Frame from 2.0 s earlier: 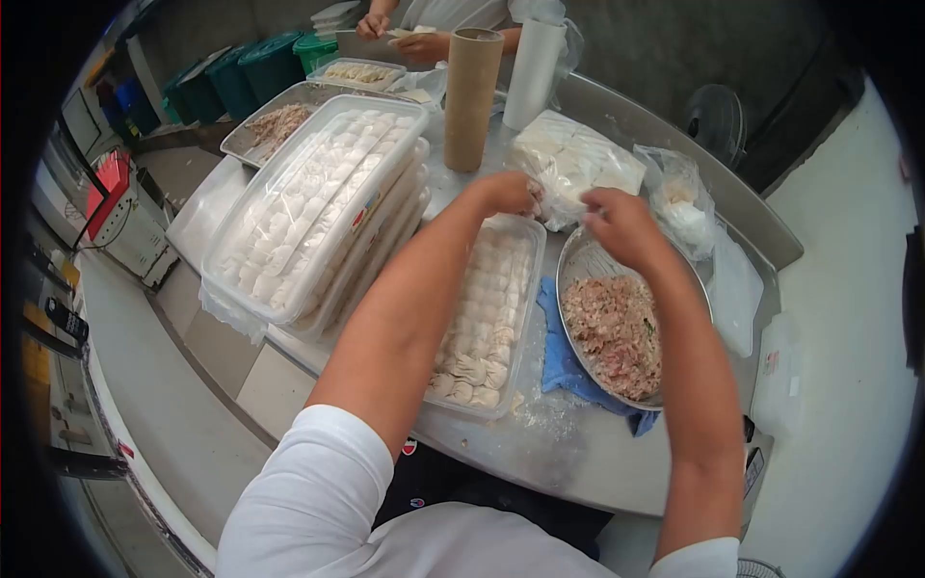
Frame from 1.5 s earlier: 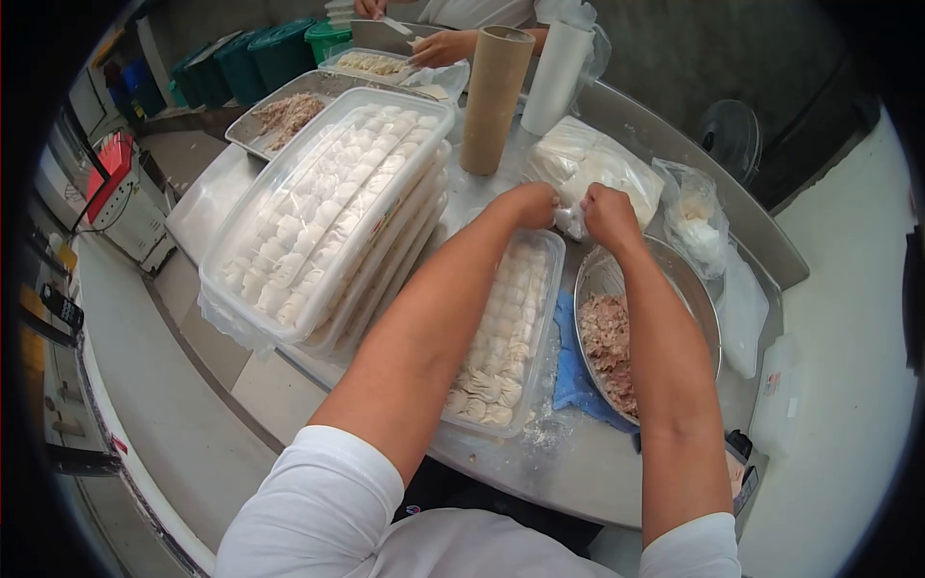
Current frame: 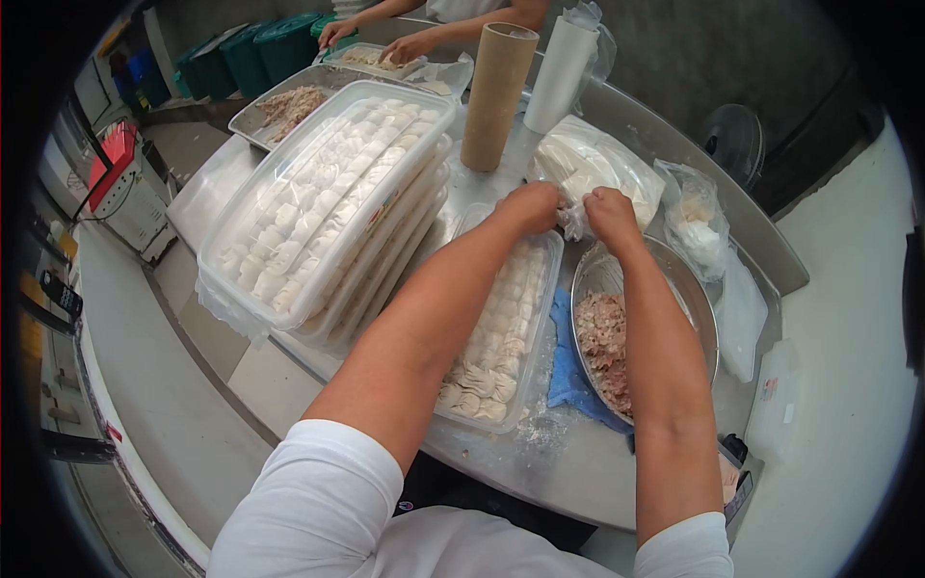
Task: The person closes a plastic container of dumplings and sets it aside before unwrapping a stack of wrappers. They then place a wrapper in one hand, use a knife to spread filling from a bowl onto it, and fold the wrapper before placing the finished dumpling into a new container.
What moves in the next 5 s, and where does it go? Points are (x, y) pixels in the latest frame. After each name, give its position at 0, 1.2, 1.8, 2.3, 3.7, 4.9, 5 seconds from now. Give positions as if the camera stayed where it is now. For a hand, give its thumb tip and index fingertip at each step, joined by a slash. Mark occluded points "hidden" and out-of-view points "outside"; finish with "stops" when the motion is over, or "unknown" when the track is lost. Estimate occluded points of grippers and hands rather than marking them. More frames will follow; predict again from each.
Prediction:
clear plastic bag of wrapper packs: (596, 171) (593, 170) (593, 169) (593, 170) (612, 180) (605, 173) (605, 173)
right hand: (587, 191)/(589, 200) (588, 213)/(582, 222) (586, 216)/(586, 214) (585, 206)/(588, 207) (586, 208)/(586, 204) stops

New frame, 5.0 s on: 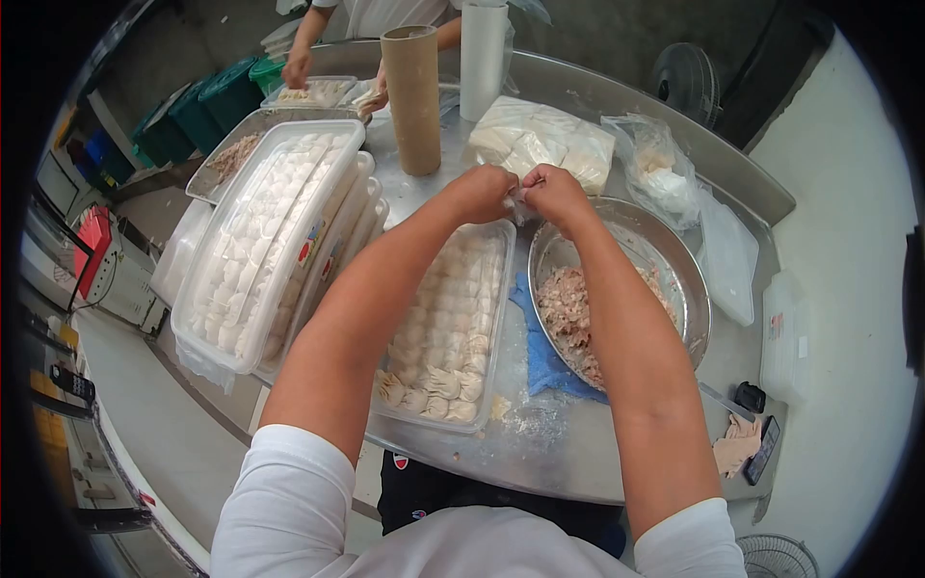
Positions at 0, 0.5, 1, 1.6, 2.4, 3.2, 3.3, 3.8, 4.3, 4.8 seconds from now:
right hand: (528, 192)/(527, 186) (523, 190)/(520, 184) (497, 175)/(490, 168) (511, 193)/(509, 191) (507, 195)/(506, 181) (530, 191)/(527, 187) (529, 192)/(525, 188) (521, 188)/(521, 189) (523, 183)/(533, 177) (522, 186)/(524, 178)

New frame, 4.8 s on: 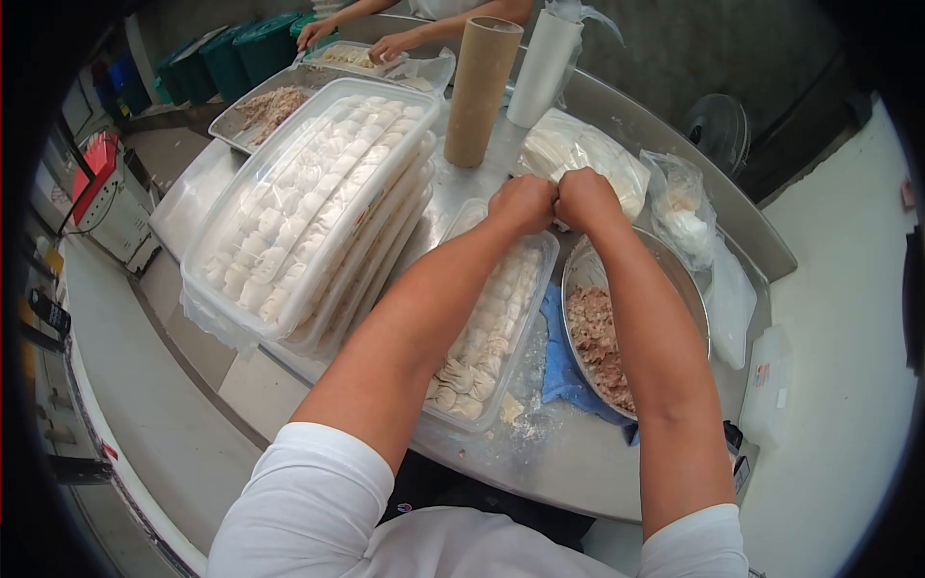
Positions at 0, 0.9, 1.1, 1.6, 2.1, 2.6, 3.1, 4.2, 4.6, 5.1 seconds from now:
right hand: (568, 201)/(569, 194) (604, 196)/(608, 192) (592, 180)/(589, 181) (566, 200)/(568, 194) (562, 198)/(571, 190) (570, 200)/(569, 194) (580, 183)/(583, 183) (575, 203)/(572, 206) (732, 253)/(727, 251) (708, 474)/(706, 475)

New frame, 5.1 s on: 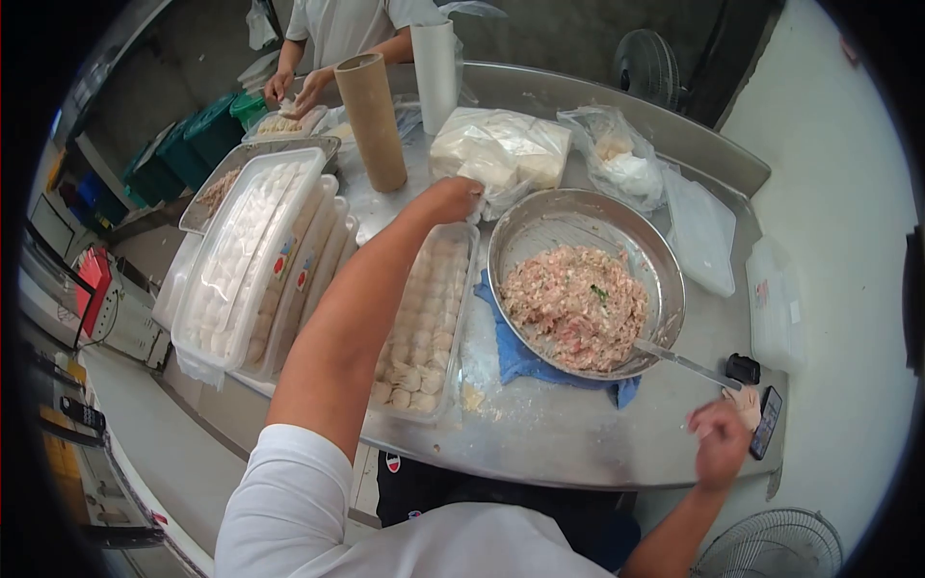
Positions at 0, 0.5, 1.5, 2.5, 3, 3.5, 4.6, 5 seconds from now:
clear plastic bag of wrapper packs: (500, 149) (519, 137) (521, 135) (538, 144) (524, 150) stops
stack of square wrappers: hidden hidden hidden (521, 166) (559, 426) (572, 422) (568, 437) (560, 439)
translucent wrapping sheet: hidden hidden hidden (522, 166) (564, 428) (575, 423) (572, 440) (563, 441)
left hand: (474, 195)/(479, 193) (519, 168)/(518, 159) (550, 141)/(562, 127) (512, 188)/(511, 147) (554, 425)/(556, 392) (547, 465)/(572, 420) (564, 404)/(584, 375) (540, 446)/(564, 411)
right hand: (701, 421)/(700, 421) (658, 427)/(656, 424) (646, 425)/(645, 424) (650, 424)/(649, 421) (605, 466)/(614, 442) (603, 447)/(609, 407) (554, 468)/(590, 414) (588, 431)/(596, 427)

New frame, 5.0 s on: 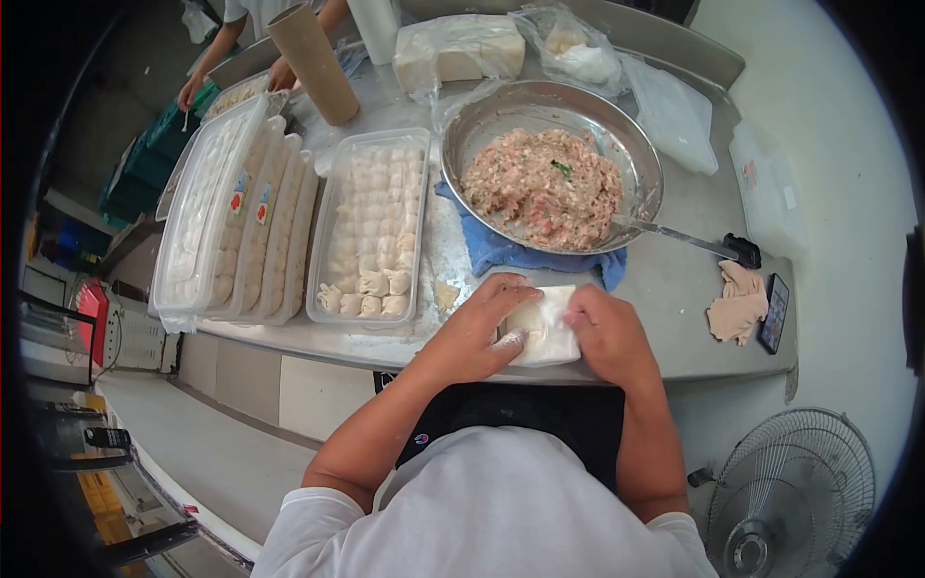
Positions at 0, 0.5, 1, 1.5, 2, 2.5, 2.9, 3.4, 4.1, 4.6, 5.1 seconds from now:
translucent wrapping sheet: (543, 327) (567, 328) (579, 323) (566, 331) (546, 318) (564, 334) (557, 336) (517, 333) (559, 332) (547, 318) (532, 300)
metal knife: (673, 234) (673, 234) (673, 234) (673, 234) (673, 234) (673, 234) (673, 234) (673, 234) (664, 231) (652, 224) (626, 229)
left hand: (520, 335)/(538, 292) (539, 278)/(539, 264) (540, 320)/(555, 286) (544, 317)/(560, 294) (502, 322)/(509, 300) (531, 311)/(544, 298) (540, 320)/(554, 300) (437, 325)/(446, 313) (564, 348)/(578, 293) (548, 321)/(583, 299) (551, 348)/(567, 327)
right hand: (570, 311)/(579, 308) (581, 337)/(596, 314) (608, 370)/(601, 362) (595, 324)/(582, 282) (594, 334)/(585, 292) (566, 372)/(580, 307) (546, 366)/(572, 296) (553, 373)/(583, 280) (669, 259)/(674, 228) (706, 233)/(691, 226) (662, 227)/(651, 228)

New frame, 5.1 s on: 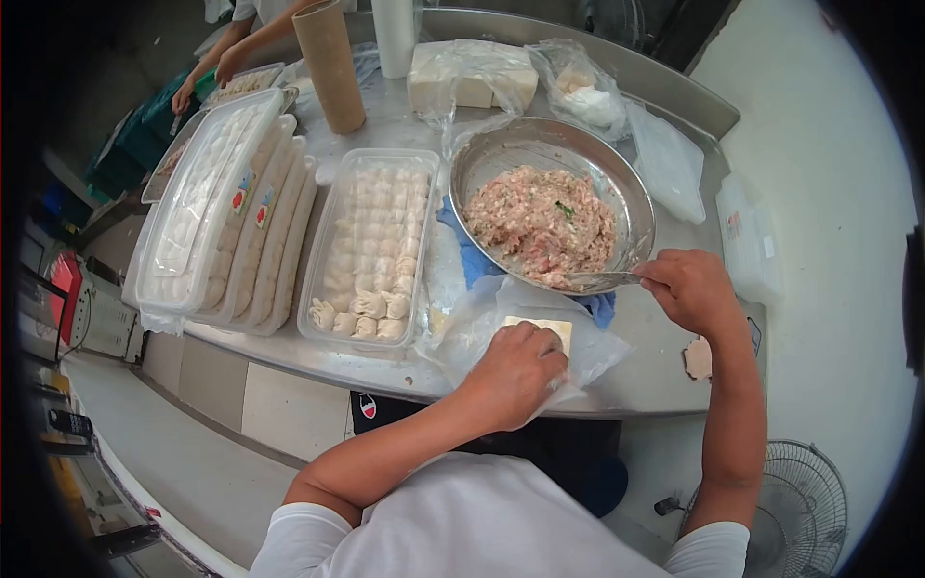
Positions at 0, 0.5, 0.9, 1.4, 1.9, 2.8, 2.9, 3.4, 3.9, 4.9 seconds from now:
translucent wrapping sheet: (529, 335) (524, 361) (534, 364) (530, 362) (516, 355) stops
metal knife: (624, 275) (646, 288) (646, 288) (646, 288) (646, 288) (616, 281) (616, 276) (613, 268) (573, 315) (580, 297)
single dumpling wrapper: hidden hidden hidden hidden hidden (543, 330) (542, 330) (486, 282) (473, 279) (507, 304)
left hand: (545, 381)/(561, 363) (509, 386)/(551, 353) (508, 387)/(547, 334) (510, 383)/(545, 324) (549, 387)/(573, 354) (553, 375)/(564, 359) (553, 371)/(562, 356) (450, 249)/(479, 233) (443, 250)/(476, 241) (542, 294)/(526, 294)
right hand: (658, 275)/(647, 275) (590, 365)/(596, 345) (555, 425)/(564, 399) (531, 411)/(542, 375) (645, 317)/(649, 296) (632, 283)/(631, 274) (631, 282)/(629, 274) (638, 288)/(632, 273) (618, 344)/(604, 316) (566, 340)/(570, 333)

